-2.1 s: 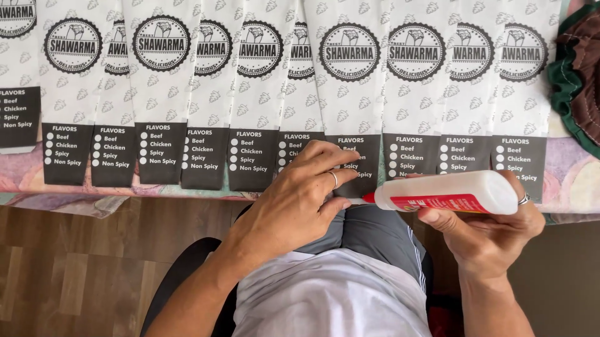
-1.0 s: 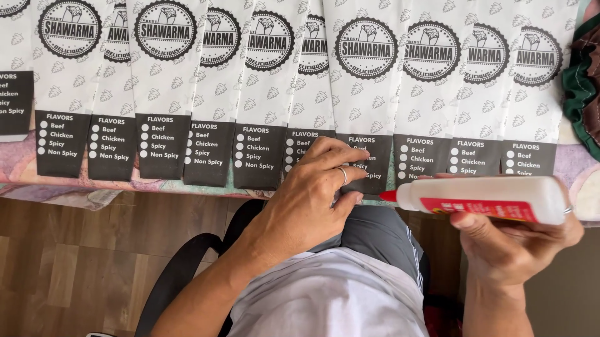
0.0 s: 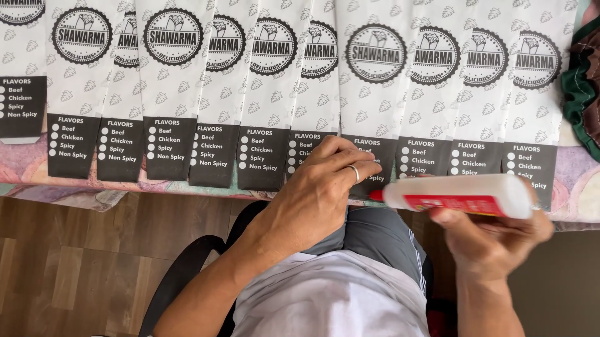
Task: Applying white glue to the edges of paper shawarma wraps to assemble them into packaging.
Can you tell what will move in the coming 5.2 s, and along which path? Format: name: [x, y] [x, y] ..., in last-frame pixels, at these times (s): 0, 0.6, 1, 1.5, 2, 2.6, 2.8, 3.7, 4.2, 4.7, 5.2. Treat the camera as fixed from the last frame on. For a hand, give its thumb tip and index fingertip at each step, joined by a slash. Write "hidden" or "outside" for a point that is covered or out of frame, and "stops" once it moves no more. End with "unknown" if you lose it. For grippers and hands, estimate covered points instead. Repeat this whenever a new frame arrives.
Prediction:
white glue bottle with red nozzle: [457, 196] [404, 191] [367, 181] [364, 180] [386, 185] [371, 186] [400, 187] [297, 165] [302, 165] [343, 173] [350, 173]
left hand: [346, 175]/[377, 163] [310, 196]/[310, 173] [304, 200]/[310, 173] [309, 203]/[311, 175] [296, 186]/[313, 173] [282, 175]/[312, 165] [285, 174]/[311, 160] [239, 194]/[249, 171] [248, 193]/[250, 170] [255, 179]/[255, 169] [241, 186]/[257, 169]
right hand: [440, 210]/[515, 213] [391, 212]/[463, 203] [355, 201]/[388, 194] [352, 200]/[377, 192] [372, 209]/[440, 189] [359, 204]/[415, 199] [387, 205]/[456, 197] [284, 186]/[314, 180] [291, 185]/[317, 175] [326, 190]/[372, 185] [331, 189]/[374, 180]

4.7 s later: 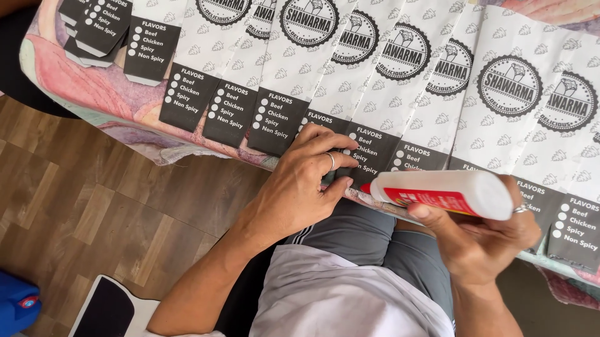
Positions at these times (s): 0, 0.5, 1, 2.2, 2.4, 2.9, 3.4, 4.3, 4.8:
white glue bottle with red nozzle: [441, 193] [447, 195] [465, 192] [382, 158] [343, 148] [393, 162] [374, 160] [423, 153] [319, 134]
left hand: [351, 175]/[356, 165] [337, 178]/[358, 165] [333, 181]/[358, 164] [285, 173]/[304, 151] [289, 173]/[302, 152] [300, 166]/[302, 154] [280, 161]/[305, 152] [264, 135]/[268, 130] [253, 158]/[265, 131]
right hand: [416, 204]/[471, 213] [421, 204]/[472, 208] [444, 206]/[507, 207] [359, 170]/[391, 172] [326, 163]/[351, 160] [371, 177]/[403, 174] [352, 174]/[381, 174] [398, 166]/[442, 156] [298, 151]/[327, 154]

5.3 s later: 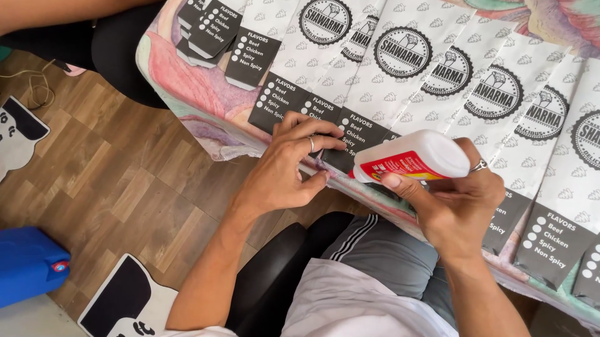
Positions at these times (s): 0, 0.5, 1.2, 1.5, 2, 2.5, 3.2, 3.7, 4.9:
white glue bottle with red nozzle: [410, 159] [420, 165] [414, 169] [377, 152] [433, 164] [372, 136] [359, 128] [385, 132] [392, 139]
left hand: [325, 174]/[346, 151] [332, 172]/[346, 151] [325, 163]/[346, 150] [315, 158]/[341, 150] [313, 153]/[343, 145] [302, 146]/[307, 130] [290, 152]/[308, 128] [305, 146]/[307, 130] [287, 129]/[310, 124]
right hand: [383, 174]/[407, 175] [396, 177]/[427, 184] [386, 179]/[422, 183] [356, 164]/[388, 161] [407, 176]/[450, 165] [350, 149]/[380, 148] [337, 143]/[363, 143] [358, 147]/[389, 141] [369, 152]/[400, 149]

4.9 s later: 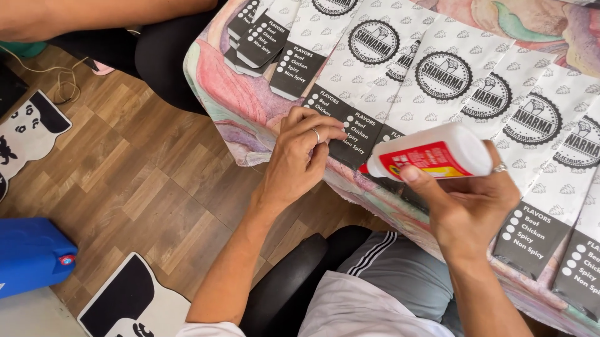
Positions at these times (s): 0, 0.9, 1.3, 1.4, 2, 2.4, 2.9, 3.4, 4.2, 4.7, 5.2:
white glue bottle with red nozzle: [427, 155] [324, 102] [342, 109] [327, 100] [355, 111] [340, 111] [336, 106] [556, 78] outside outside outside
left hand: [322, 139]/[344, 136] [289, 139]/[304, 115] [288, 141]/[303, 114] [288, 141]/[302, 119] [299, 134]/[305, 118] [285, 129]/[305, 117] [274, 124]/[302, 116] [257, 118]/[275, 106] unknown
right hand: [403, 167]/[435, 166] [307, 116]/[336, 118] [320, 124]/[345, 124] [307, 116]/[333, 115] [332, 125]/[363, 124] [319, 125]/[345, 124] [313, 122]/[337, 118] [561, 80]/[580, 47] outside outside outside

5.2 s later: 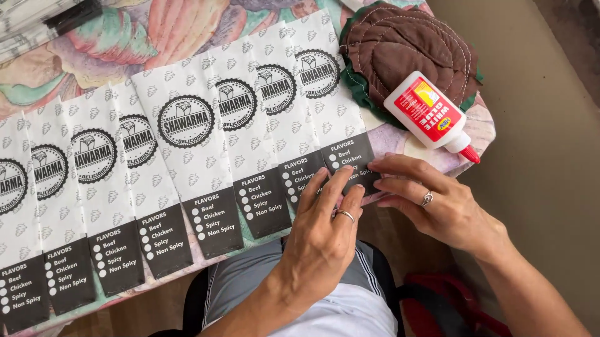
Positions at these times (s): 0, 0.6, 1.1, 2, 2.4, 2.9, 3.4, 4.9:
left hand: [359, 200]/[359, 187] [347, 196]/[352, 198] [351, 192]/[351, 184] [342, 209]/[348, 200] [314, 220]/[306, 206] [307, 216]/[302, 221] [307, 208]/[298, 207] [257, 239]/[259, 237]
right hand: [383, 203]/[376, 183] [390, 187]/[385, 182] [376, 179]/[387, 169] [400, 170]/[385, 168] [336, 220]/[328, 206] [347, 208]/[338, 206] [326, 197]/[325, 186] [290, 233]/[282, 224]

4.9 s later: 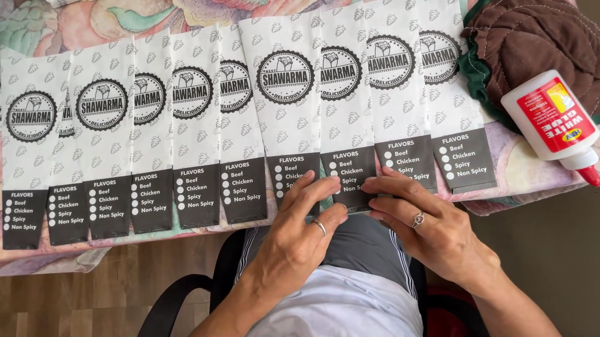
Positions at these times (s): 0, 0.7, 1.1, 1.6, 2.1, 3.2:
left hand: [339, 212]/[341, 210] [340, 200]/[334, 202] [330, 204]/[335, 191] [324, 201]/[343, 194] [287, 218]/[283, 207] [288, 209]/[280, 208]
right hand: [377, 214]/[371, 203] [370, 197]/[378, 200] [371, 193]/[366, 185] [374, 192]/[369, 181] [313, 225]/[308, 207] [320, 202]/[314, 194]

